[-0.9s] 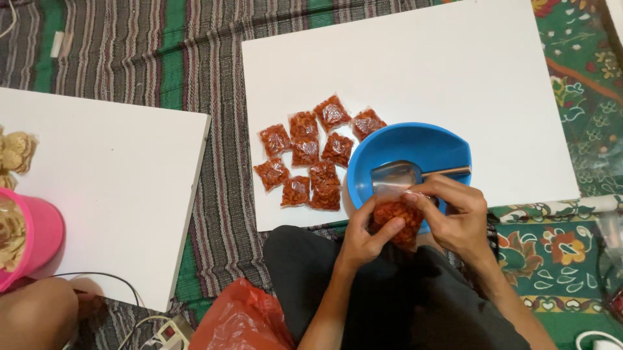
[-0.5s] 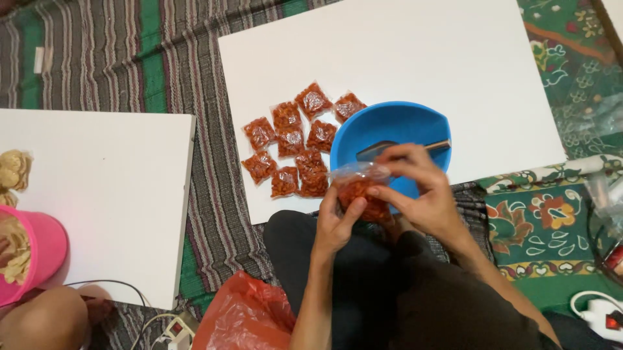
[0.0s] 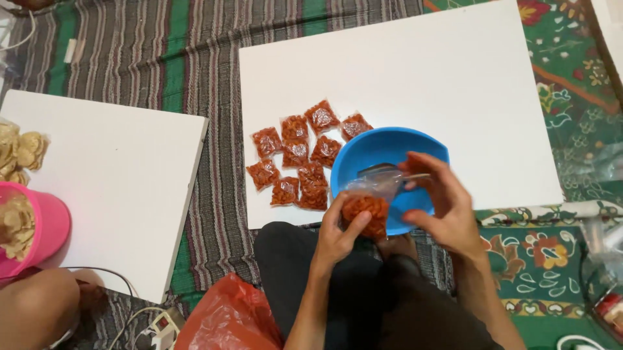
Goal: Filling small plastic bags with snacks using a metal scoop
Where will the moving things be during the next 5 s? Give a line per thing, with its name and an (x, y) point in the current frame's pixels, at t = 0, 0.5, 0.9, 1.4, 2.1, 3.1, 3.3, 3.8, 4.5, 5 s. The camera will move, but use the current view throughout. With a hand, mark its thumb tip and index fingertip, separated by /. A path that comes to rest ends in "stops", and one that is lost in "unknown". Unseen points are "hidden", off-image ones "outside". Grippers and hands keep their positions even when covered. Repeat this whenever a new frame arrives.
small clear plastic bag of red snacks: (367, 209) (372, 213) (374, 218) (370, 218) (375, 215) (382, 227) (383, 221) (377, 227) (382, 231) (380, 237)
left hand: (374, 217)/(371, 199) (387, 225)/(379, 200) (393, 234)/(385, 211) (384, 233)/(377, 214) (390, 226)/(385, 200) (383, 223)/(386, 213) (379, 222)/(381, 212) (371, 221)/(376, 216) (373, 239)/(378, 212) (375, 241)/(380, 218)
right hand: (398, 217)/(406, 164) (365, 210)/(355, 201) (373, 207)/(362, 205) (367, 209)/(353, 209) (382, 204)/(360, 201) (375, 219)/(369, 212) (384, 203)/(375, 202) (365, 214)/(365, 213) (374, 229)/(370, 223) (370, 243)/(363, 234)

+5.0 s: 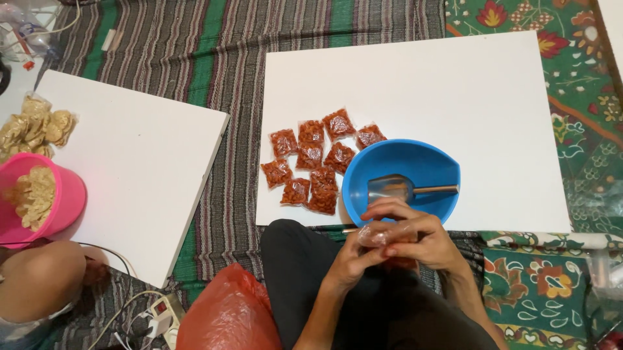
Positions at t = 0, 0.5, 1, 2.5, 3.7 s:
left hand: (388, 254)/(396, 233) (395, 264)/(402, 242) (402, 267)/(404, 242) (407, 266)/(407, 248) (405, 262)/(409, 246)

